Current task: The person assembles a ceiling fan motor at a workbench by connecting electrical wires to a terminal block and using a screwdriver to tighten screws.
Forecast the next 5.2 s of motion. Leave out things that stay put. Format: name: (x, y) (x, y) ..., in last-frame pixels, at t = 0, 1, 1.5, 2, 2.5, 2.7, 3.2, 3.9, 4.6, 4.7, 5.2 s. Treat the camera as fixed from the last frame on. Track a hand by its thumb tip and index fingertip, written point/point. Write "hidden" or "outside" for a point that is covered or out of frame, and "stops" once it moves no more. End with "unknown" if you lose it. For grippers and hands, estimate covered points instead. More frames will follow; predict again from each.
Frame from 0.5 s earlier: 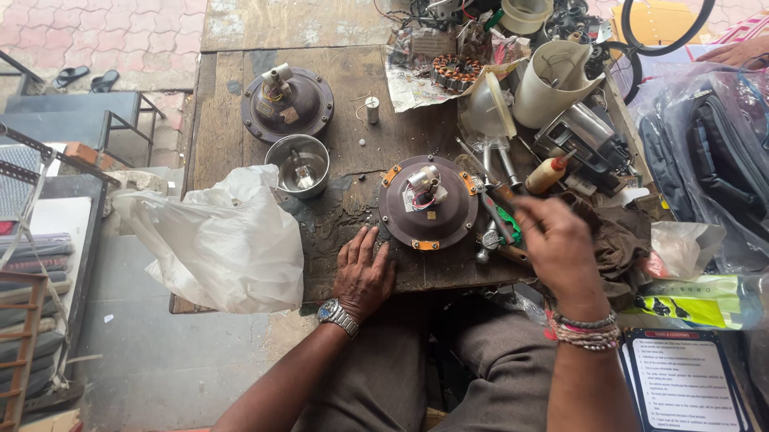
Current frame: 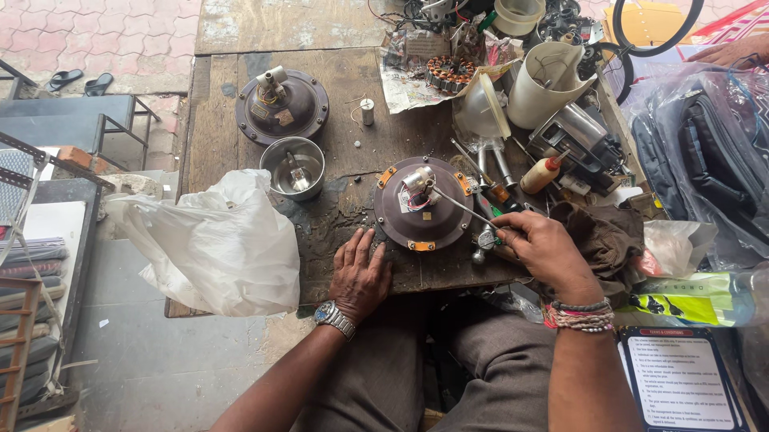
red-handled screwdriver with green collar: (487, 221) (416, 200) (424, 191) (430, 185) stops
left hand: (388, 265)/(381, 243) (400, 258)/(394, 251) (397, 232)/(391, 231) (392, 260)/(358, 215) (391, 258)/(363, 214) stops
right hand: (498, 234)/(495, 223) (468, 226)/(478, 218) (463, 230)/(469, 229) (468, 228)/(477, 227) (463, 239)/(473, 230) (462, 247)/(471, 238) (457, 262)/(468, 252) (455, 269)/(464, 255) stops

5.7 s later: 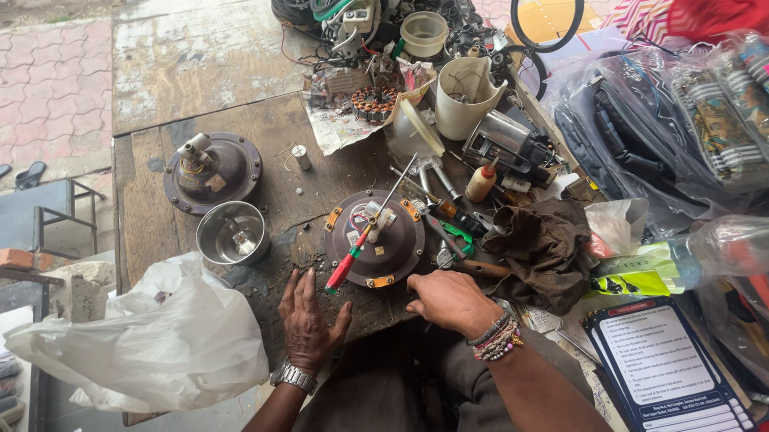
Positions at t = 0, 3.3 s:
left hand: (347, 306)/(310, 270) (370, 361)/(351, 338)

